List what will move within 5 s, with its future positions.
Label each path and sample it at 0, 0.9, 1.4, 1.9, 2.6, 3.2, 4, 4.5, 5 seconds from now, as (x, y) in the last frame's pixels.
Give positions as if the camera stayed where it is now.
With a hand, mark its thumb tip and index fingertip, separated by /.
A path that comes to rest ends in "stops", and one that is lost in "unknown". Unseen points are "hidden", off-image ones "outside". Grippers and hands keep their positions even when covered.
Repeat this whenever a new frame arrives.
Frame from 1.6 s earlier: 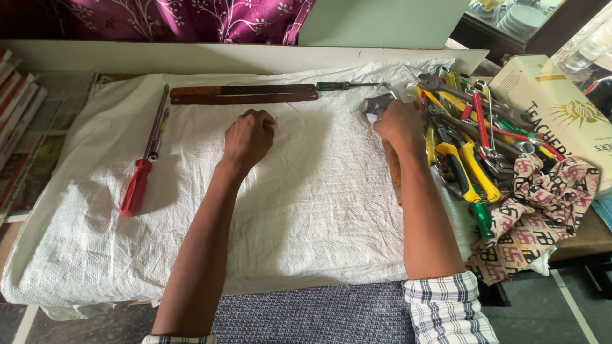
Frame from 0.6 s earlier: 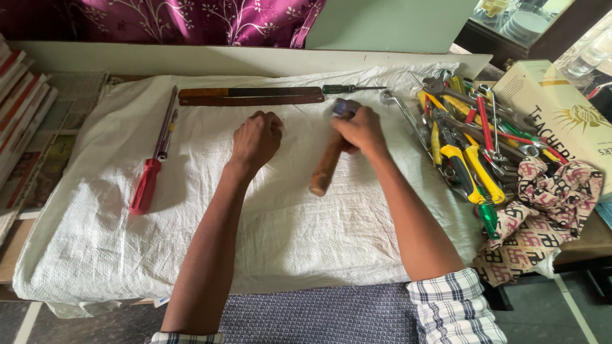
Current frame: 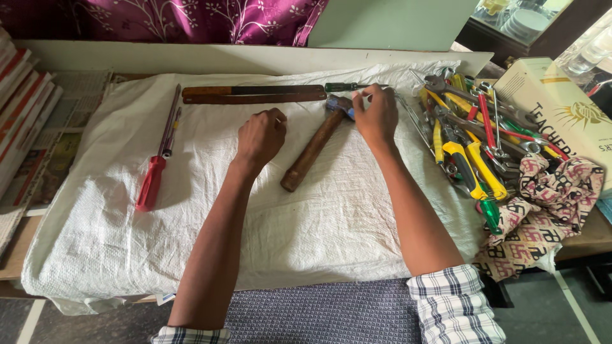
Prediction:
wooden-handled hammer: (318, 140) (316, 142) (319, 145) (323, 142) (313, 130) (298, 135) (309, 127) (314, 126) (309, 124)
pink patterned cloth: (543, 210) (543, 210) (543, 210) (543, 210) (549, 186) (343, 177) (506, 269) (417, 207) (411, 203)
left hand: (279, 124)/(282, 122) (301, 142)/(284, 118) (304, 123)/(295, 120) (320, 158)/(312, 143) (298, 149)/(291, 131) (288, 146)/(282, 137) (286, 143)/(283, 132) (295, 141)/(282, 137) (278, 134)/(281, 126)
right hand: (357, 93)/(365, 101) (342, 109)/(357, 108) (343, 107)/(356, 110) (377, 76)/(379, 79) (595, 133)/(610, 129) (356, 159)/(320, 133) outside (306, 133)/(300, 118) (322, 147)/(308, 113)

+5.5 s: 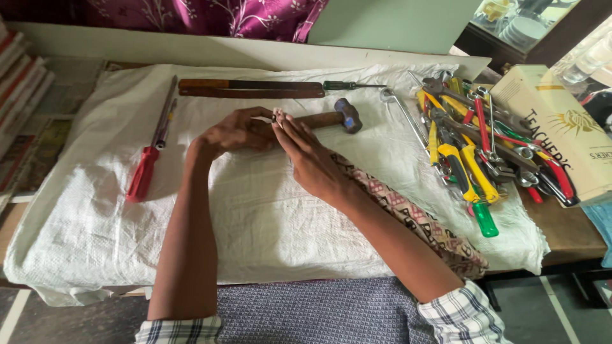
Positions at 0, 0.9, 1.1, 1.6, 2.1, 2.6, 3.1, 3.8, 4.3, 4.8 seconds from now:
wooden-handled hammer: (308, 121) (299, 121) (299, 120) (298, 121) (293, 119) (293, 123) (296, 122) (298, 126) (302, 125) (307, 127)
pink patterned cloth: (402, 208) (411, 206) (411, 205) (409, 201) (410, 205) (410, 207) (408, 207) (408, 205) (375, 202) (376, 198)
left hand: (269, 146)/(278, 118) (270, 121)/(274, 133) (269, 122)/(276, 137) (264, 119)/(276, 118) (270, 120)/(276, 129) (267, 116)/(276, 133) (267, 110)/(267, 141) (275, 139)/(281, 131) (276, 143)/(280, 129) (274, 144)/(281, 129)
right hand: (308, 154)/(280, 126) (324, 130)/(309, 100) (328, 127)/(312, 102) (323, 136)/(309, 106) (323, 130)/(308, 95) (336, 127)/(325, 93) (322, 132)/(331, 101) (332, 123)/(342, 91) (353, 120)/(352, 101) (362, 126)/(360, 117)

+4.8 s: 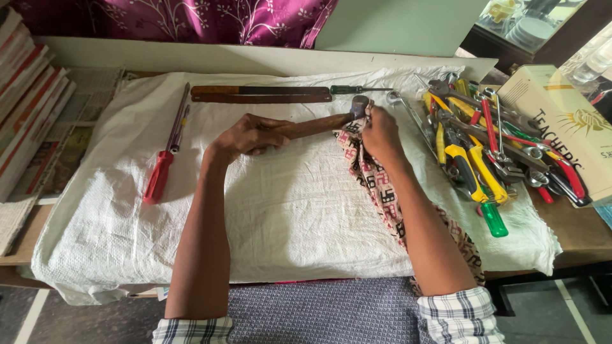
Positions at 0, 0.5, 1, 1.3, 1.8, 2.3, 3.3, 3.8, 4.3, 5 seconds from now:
wooden-handled hammer: (315, 126) (314, 127) (305, 126) (307, 127) (315, 137) (302, 128) (202, 139) (196, 150) stops
pink patterned cloth: (385, 196) (384, 197) (384, 202) (382, 201) (386, 198) (391, 193) (394, 190) (392, 189) (389, 199) (413, 202)
left hand: (283, 144)/(289, 129) (282, 144)/(290, 126) (287, 130)/(282, 144) (293, 141)/(286, 150) (308, 153)/(293, 154) (299, 143)/(290, 142) (209, 149)/(197, 155) (223, 139)/(210, 129) (350, 129)/(350, 125) (351, 141)/(353, 138)
right hand: (369, 125)/(368, 115) (367, 127)/(368, 105) (354, 132)/(360, 110) (356, 130)/(361, 111) (357, 127)/(361, 111) (380, 119)/(380, 110) (386, 116)/(383, 109) (383, 114)/(386, 104) (387, 124)/(392, 113) (454, 96)/(459, 113)

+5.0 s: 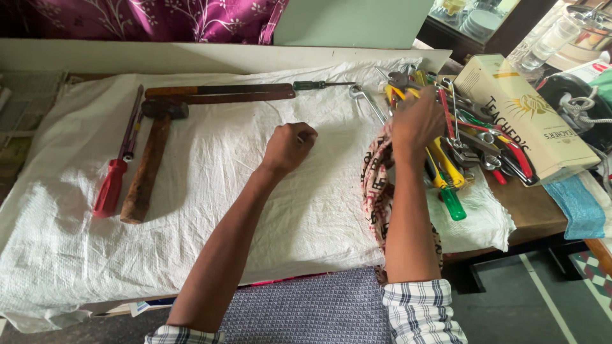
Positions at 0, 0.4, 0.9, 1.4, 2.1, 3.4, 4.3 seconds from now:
pink patterned cloth: (377, 193) (376, 190) (369, 181) (354, 199) (380, 197) (383, 195) (386, 195)
dark flat metal file: hidden hidden hidden (391, 114) (292, 131) (279, 144) (274, 130)
left hand: (312, 136)/(313, 134) (311, 137)/(312, 134) (307, 137)/(309, 135) (309, 136)/(305, 125) (297, 120)/(295, 104) (292, 142)/(286, 117) (256, 142)/(255, 134)
right hand: (407, 87)/(413, 103) (410, 115)/(413, 114) (386, 105)/(383, 98) (354, 106)/(350, 88) (300, 114)/(290, 102) (306, 128)/(294, 106) (306, 122)/(302, 112)

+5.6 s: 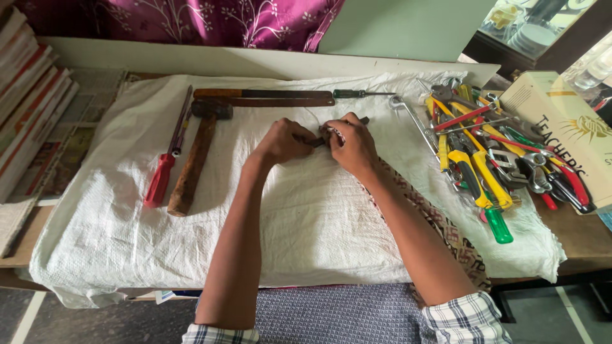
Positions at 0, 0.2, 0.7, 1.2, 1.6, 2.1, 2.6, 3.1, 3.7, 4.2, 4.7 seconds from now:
pink patterned cloth: (428, 212) (424, 210) (430, 212) (433, 213) (434, 216) (436, 217) (430, 218) (429, 215) (392, 212) (428, 214) (428, 213)
dark flat metal file: (322, 140) (320, 140) (329, 131) (331, 131) (331, 134) (328, 138) (322, 138) (323, 136) (328, 140) (327, 138) (321, 138)
left hand: (309, 150)/(313, 138) (311, 151)/(313, 139) (312, 143)/(310, 135) (314, 139)/(314, 131) (316, 140)/(312, 133) (302, 150)/(304, 138) (299, 147)/(303, 137) (300, 147)/(303, 137) (317, 151)/(310, 149) (320, 142)/(316, 142) (319, 147)/(319, 123)
right hand: (332, 135)/(329, 123) (332, 134)/(329, 122) (352, 124)/(353, 116) (359, 125)/(361, 118) (350, 133)/(347, 122) (357, 127)/(356, 118) (344, 137)/(344, 128) (327, 142)/(322, 130) (361, 126)/(364, 118) (343, 133)/(341, 121) (332, 136)/(329, 129)

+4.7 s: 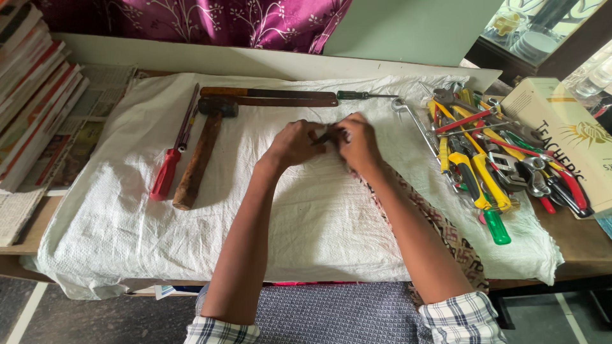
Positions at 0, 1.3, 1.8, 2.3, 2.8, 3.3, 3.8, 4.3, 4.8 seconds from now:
left hand: (323, 145)/(324, 122) (321, 142)/(317, 137) (321, 139)/(316, 140) (320, 143)/(316, 140) (315, 135)/(315, 138) (332, 151)/(330, 135) (330, 142)/(328, 139) (326, 144)/(321, 142) (328, 144)/(322, 141)
right hand: (336, 135)/(333, 128) (353, 130)/(352, 122) (349, 136)/(341, 124) (334, 143)/(330, 136) (339, 128)/(337, 120) (347, 131)/(343, 122) (344, 132)/(341, 123) (340, 134)/(341, 128) (341, 139)/(343, 130)

